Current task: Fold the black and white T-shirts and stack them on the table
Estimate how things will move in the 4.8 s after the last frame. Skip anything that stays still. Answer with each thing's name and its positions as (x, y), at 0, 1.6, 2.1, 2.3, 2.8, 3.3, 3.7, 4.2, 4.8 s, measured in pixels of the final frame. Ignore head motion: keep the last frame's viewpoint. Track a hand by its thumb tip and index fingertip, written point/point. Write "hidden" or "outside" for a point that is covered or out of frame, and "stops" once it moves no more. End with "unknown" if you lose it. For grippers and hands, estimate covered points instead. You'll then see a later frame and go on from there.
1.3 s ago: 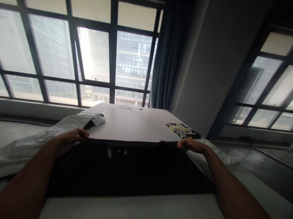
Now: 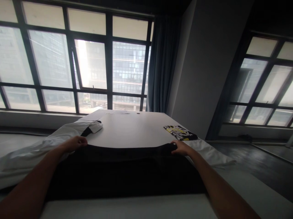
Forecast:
black T-shirt: (128, 173) (133, 147) (132, 149) (133, 149) (130, 150) (130, 150) (131, 149) (122, 151) (130, 150)
right hand: (173, 153)/(170, 144) (177, 149)/(182, 151) (182, 151)/(181, 148) (185, 156)/(181, 151) (170, 149)/(167, 147) (170, 151)/(170, 150) (162, 158)/(163, 146) (148, 141)/(152, 138) (141, 138)/(143, 137)

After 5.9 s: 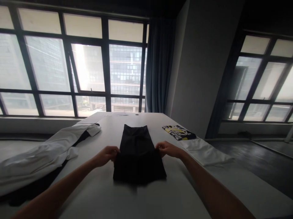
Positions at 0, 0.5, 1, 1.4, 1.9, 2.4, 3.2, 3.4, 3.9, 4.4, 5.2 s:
left hand: (121, 154)/(121, 157) (126, 150)/(122, 145) (125, 147)/(123, 145) (124, 149)/(124, 146) (130, 156)/(128, 147) (118, 163)/(126, 158) (123, 150)/(122, 138) (120, 149)/(121, 138) (134, 161)/(135, 151) (134, 159)/(131, 151) (123, 150)/(116, 145)
right hand: (155, 151)/(154, 151) (156, 154)/(151, 146) (152, 144)/(153, 142) (154, 146)/(152, 145) (147, 153)/(146, 146) (160, 156)/(152, 153) (151, 148)/(150, 141) (153, 146)/(149, 141) (139, 155)/(141, 146) (141, 153)/(143, 147) (150, 147)/(156, 150)

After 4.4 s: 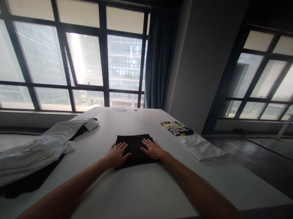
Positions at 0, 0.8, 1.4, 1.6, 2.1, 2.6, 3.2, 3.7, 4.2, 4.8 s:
black T-shirt: (135, 148) (134, 152) (135, 152) (134, 151) (136, 148) (148, 130) (174, 127) stops
white T-shirt: (40, 147) (40, 147) (40, 147) (40, 147) (40, 147) (40, 147) (40, 147) (40, 147) (44, 146) (105, 153)
left hand: (132, 154)/(129, 146) (121, 145)/(114, 140) (138, 160)/(138, 150) (135, 159)/(136, 148) (128, 153)/(127, 143) (126, 150)/(125, 144) (126, 150)/(125, 144) (98, 134)/(95, 130) (75, 133)/(72, 134) (133, 170)/(137, 171)
right hand: (139, 149)/(141, 142) (148, 142)/(154, 146) (148, 148)/(152, 149) (148, 147)/(151, 146) (150, 142)/(153, 142) (159, 120)/(159, 119) (169, 131)/(172, 127) (160, 141)/(159, 138) (161, 140)/(160, 138) (143, 151)/(134, 143)

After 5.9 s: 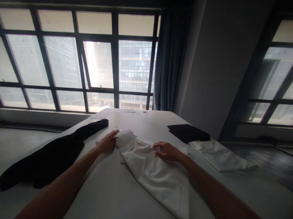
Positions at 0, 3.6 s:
white T-shirt: (149, 164) (127, 148)
left hand: (115, 139)/(119, 131) (104, 151)/(107, 144)
right hand: (155, 154)/(152, 148) (182, 139)/(182, 132)

